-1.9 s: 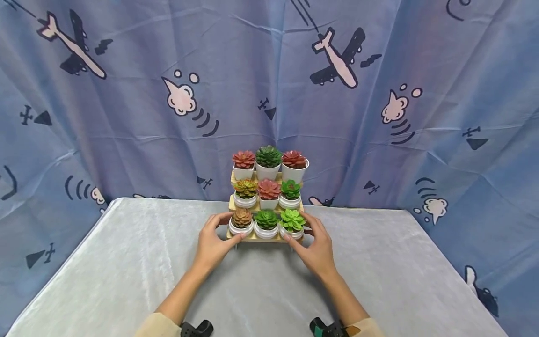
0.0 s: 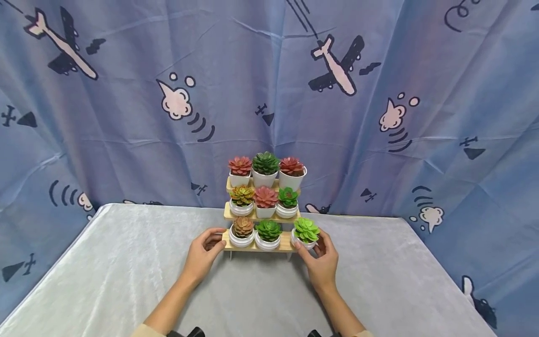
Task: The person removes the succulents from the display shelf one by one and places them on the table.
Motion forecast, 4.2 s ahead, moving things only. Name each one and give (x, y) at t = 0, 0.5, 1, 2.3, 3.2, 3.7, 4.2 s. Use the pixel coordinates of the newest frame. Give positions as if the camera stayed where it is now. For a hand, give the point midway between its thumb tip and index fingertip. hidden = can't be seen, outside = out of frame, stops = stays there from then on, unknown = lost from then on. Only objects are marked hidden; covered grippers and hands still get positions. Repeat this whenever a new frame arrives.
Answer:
light green succulent in round white pot: (306, 233) (318, 221) (318, 211) (314, 217) stops
right hand: (313, 234) (323, 221) (326, 210) (324, 215) (325, 200) (293, 219) (277, 230)

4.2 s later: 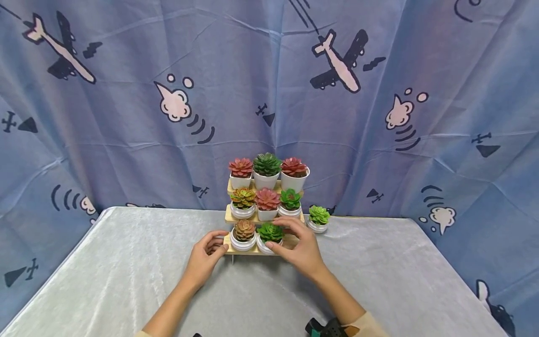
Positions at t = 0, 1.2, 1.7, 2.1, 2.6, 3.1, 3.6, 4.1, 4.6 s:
dark green succulent in round white pot: (269, 238) (280, 230) (314, 209) (338, 200) (347, 205) (347, 215) (342, 223) stops
right hand: (279, 234) (284, 230) (319, 208) (342, 198) (351, 201) (351, 210) (347, 219) (346, 220) (358, 202)

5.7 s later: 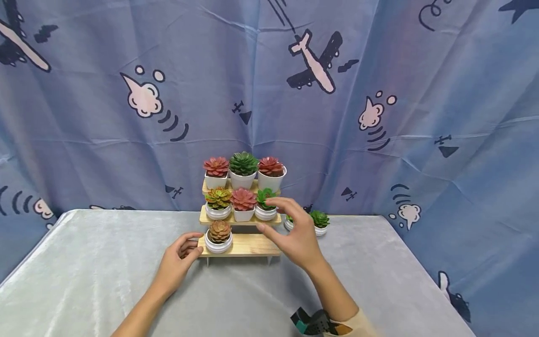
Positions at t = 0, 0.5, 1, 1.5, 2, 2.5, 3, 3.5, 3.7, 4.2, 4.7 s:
brown succulent in round white pot: (219, 237) (219, 237) (219, 236) (219, 237) (218, 237) (217, 237) (244, 218) (286, 196) (303, 190) (336, 185) (341, 196)
right hand: (273, 213) (243, 232) (230, 237) (223, 240) (225, 239) (224, 239) (252, 221) (294, 200) (311, 193) (342, 186) (348, 196)

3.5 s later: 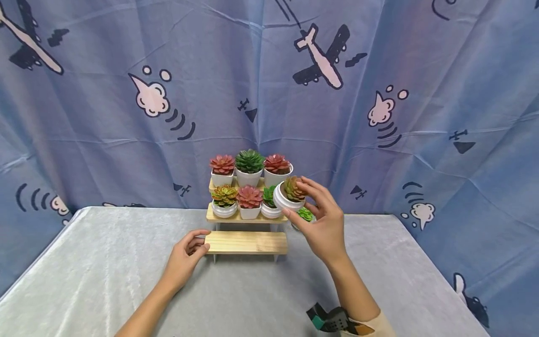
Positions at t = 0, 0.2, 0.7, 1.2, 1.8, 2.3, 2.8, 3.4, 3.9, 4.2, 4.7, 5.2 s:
brown succulent in round white pot: (291, 194) (308, 188) (343, 183) (349, 195) (351, 215) (347, 223) stops
right hand: (300, 198) (317, 191) (350, 184) (357, 194) (359, 213) (353, 221) (353, 218) (343, 198) (302, 190) (291, 193) (278, 199) (275, 202)

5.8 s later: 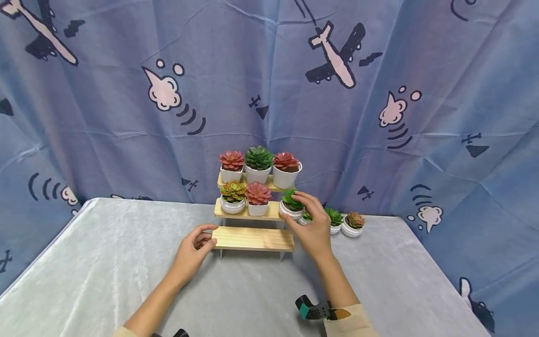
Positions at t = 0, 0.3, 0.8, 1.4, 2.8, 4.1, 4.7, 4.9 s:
red-tipped green succulent in round white pot: (292, 204) (305, 210) (315, 218) (313, 221) (310, 233) stops
right hand: (296, 206) (309, 210) (320, 219) (317, 223) (315, 232) (267, 200) (261, 200) (261, 199)

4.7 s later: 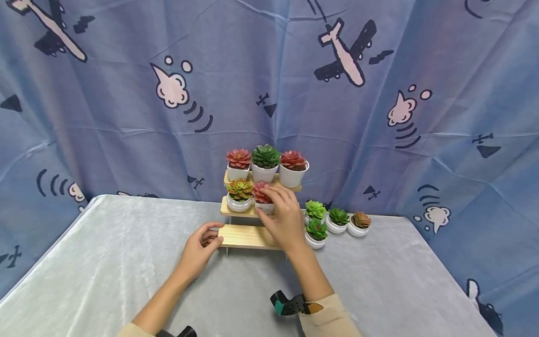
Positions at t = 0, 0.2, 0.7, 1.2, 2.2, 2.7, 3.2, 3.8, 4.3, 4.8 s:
pink succulent in square white pot: (264, 198) (264, 197) (270, 199) (302, 201) (350, 216) (349, 222) (346, 230) (342, 236) stops
right hand: (268, 199) (268, 198) (275, 199) (308, 204) (355, 217) (354, 223) (350, 230) (345, 236) (344, 237) (331, 224)

